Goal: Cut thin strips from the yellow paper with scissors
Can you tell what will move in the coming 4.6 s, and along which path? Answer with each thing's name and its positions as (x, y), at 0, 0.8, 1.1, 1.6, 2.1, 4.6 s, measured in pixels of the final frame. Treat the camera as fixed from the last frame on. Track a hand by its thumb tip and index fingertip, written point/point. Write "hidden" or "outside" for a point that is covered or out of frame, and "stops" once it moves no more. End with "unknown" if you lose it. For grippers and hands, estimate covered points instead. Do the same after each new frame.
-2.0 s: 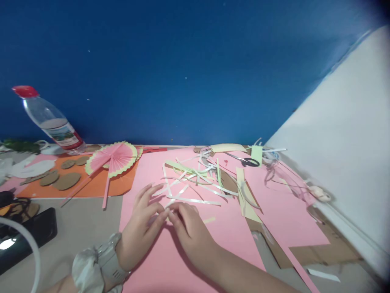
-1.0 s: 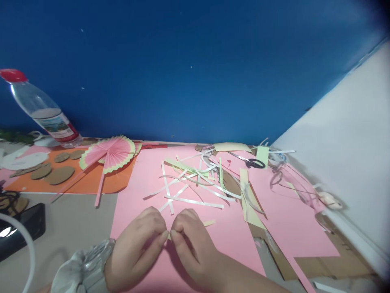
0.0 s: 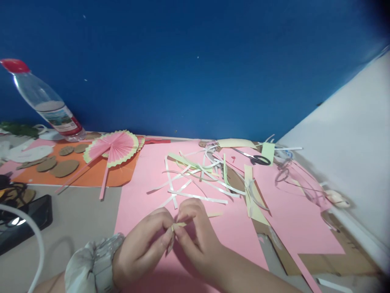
narrow yellow paper strip: (193, 221) (194, 228) (194, 229) (193, 229) (194, 231) (153, 243)
left hand: (172, 230)/(172, 246) (170, 221)/(167, 240) (170, 223)/(166, 241) (169, 223)/(166, 241) (171, 226)/(168, 240) unknown
right hand: (180, 226)/(180, 227) (179, 225)/(171, 238) (178, 225)/(172, 239) (178, 225)/(171, 240) (179, 226)/(177, 240) (182, 252)/(174, 265)

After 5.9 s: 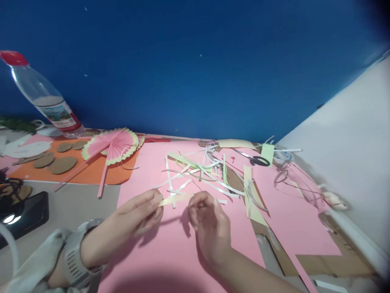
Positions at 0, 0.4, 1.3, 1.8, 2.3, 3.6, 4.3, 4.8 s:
narrow yellow paper strip: (171, 199) (170, 233) (242, 284) (206, 254) (200, 254) (200, 243) (202, 240) (199, 242)
left hand: (163, 196)/(154, 220) (178, 218)/(175, 242) outside/(183, 279) outside/(220, 291) outside outside/(195, 286) outside/(195, 284) outside/(192, 287)
right hand: (209, 196)/(192, 205) (184, 213)/(181, 217) (197, 225)/(204, 245) (179, 234)/(193, 251) (181, 239)/(195, 254) (182, 240)/(194, 250) (181, 234)/(187, 246) (181, 240)/(189, 253)

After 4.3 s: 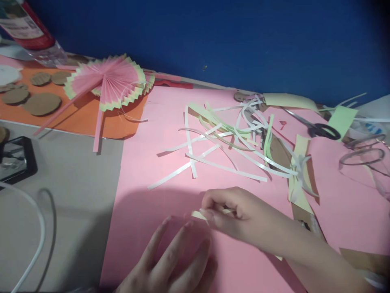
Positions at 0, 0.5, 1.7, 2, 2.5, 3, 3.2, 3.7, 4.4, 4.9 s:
narrow yellow paper strip: (233, 224) (223, 221) (223, 220) (223, 221) (222, 220) (222, 221) (222, 221) (221, 221) (221, 222) (225, 226)
left hand: (199, 274)/(212, 256) (191, 271)/(208, 258) unknown
right hand: (202, 210)/(209, 224) (199, 214)/(208, 229) (202, 214)/(211, 227) (204, 215)/(210, 227) (200, 214)/(209, 226) (202, 214)/(210, 226) (202, 215)/(208, 226) (203, 216)/(209, 225) (201, 217)/(209, 227) (203, 215)/(217, 233)

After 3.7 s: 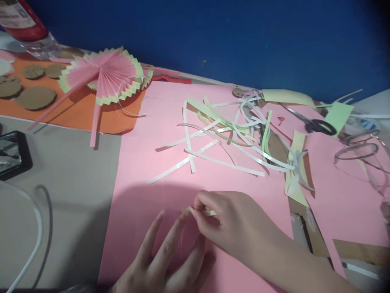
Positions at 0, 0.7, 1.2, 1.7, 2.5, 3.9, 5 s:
narrow yellow paper strip: (219, 215) (219, 216) (223, 219) (229, 220) (226, 216) (227, 212) (226, 211)
left hand: (192, 268)/(210, 251) (190, 283)/(197, 243) outside/(192, 208) outside/(189, 208) (174, 248)/(184, 211) (168, 244)/(190, 209) (168, 239)/(191, 207)
right hand: (202, 210)/(207, 219) (200, 211)/(208, 220) (202, 209)/(215, 225) (225, 207)/(245, 231) (229, 210)/(242, 227) (231, 205)/(243, 226) (232, 204)/(244, 228)

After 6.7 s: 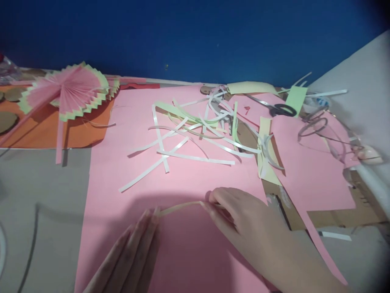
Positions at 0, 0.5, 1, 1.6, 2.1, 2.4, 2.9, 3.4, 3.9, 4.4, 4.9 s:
narrow yellow paper strip: (189, 203) (181, 207) (180, 205) (180, 205) (179, 206) (182, 207) (180, 209) (182, 208) (179, 204) stops
left hand: (149, 271)/(164, 230) (168, 270)/(182, 225) (163, 256)/(184, 225) (166, 257)/(186, 226) (166, 259)/(185, 228) (174, 277)/(183, 229) outside/(188, 219) (210, 272)/(211, 210) (213, 270)/(211, 210) (213, 270)/(211, 210) (214, 260)/(214, 217)
right hand: (211, 202)/(227, 218) (208, 196)/(224, 214) (206, 194)/(217, 209) (206, 195)/(213, 208) (205, 195)/(215, 209) (210, 190)/(220, 203) (211, 189)/(219, 201) (222, 193)/(233, 204) (235, 183)/(237, 204) (239, 178)/(250, 197) (220, 193)/(226, 193)

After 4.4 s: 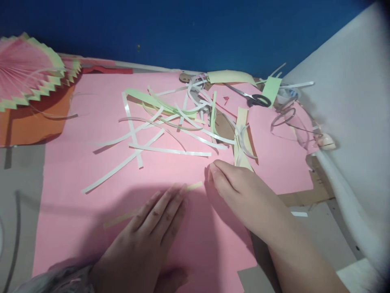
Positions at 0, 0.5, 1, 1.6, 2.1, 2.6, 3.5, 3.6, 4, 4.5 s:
left hand: (188, 260)/(187, 203) (187, 252)/(189, 210) (196, 269)/(199, 231) (190, 255)/(191, 207) (180, 228)/(185, 199) (177, 225)/(189, 202) (187, 250)/(186, 196) (187, 256)/(189, 202) (190, 276)/(194, 217) outside/(179, 243)
right hand: (214, 169)/(224, 187) (196, 185)/(201, 185) (186, 181)/(190, 179) (196, 171)/(202, 172) (199, 166)/(203, 170) (197, 167)/(195, 160) (195, 160)/(191, 163) (189, 135)/(182, 137) (163, 96)/(161, 102) unknown

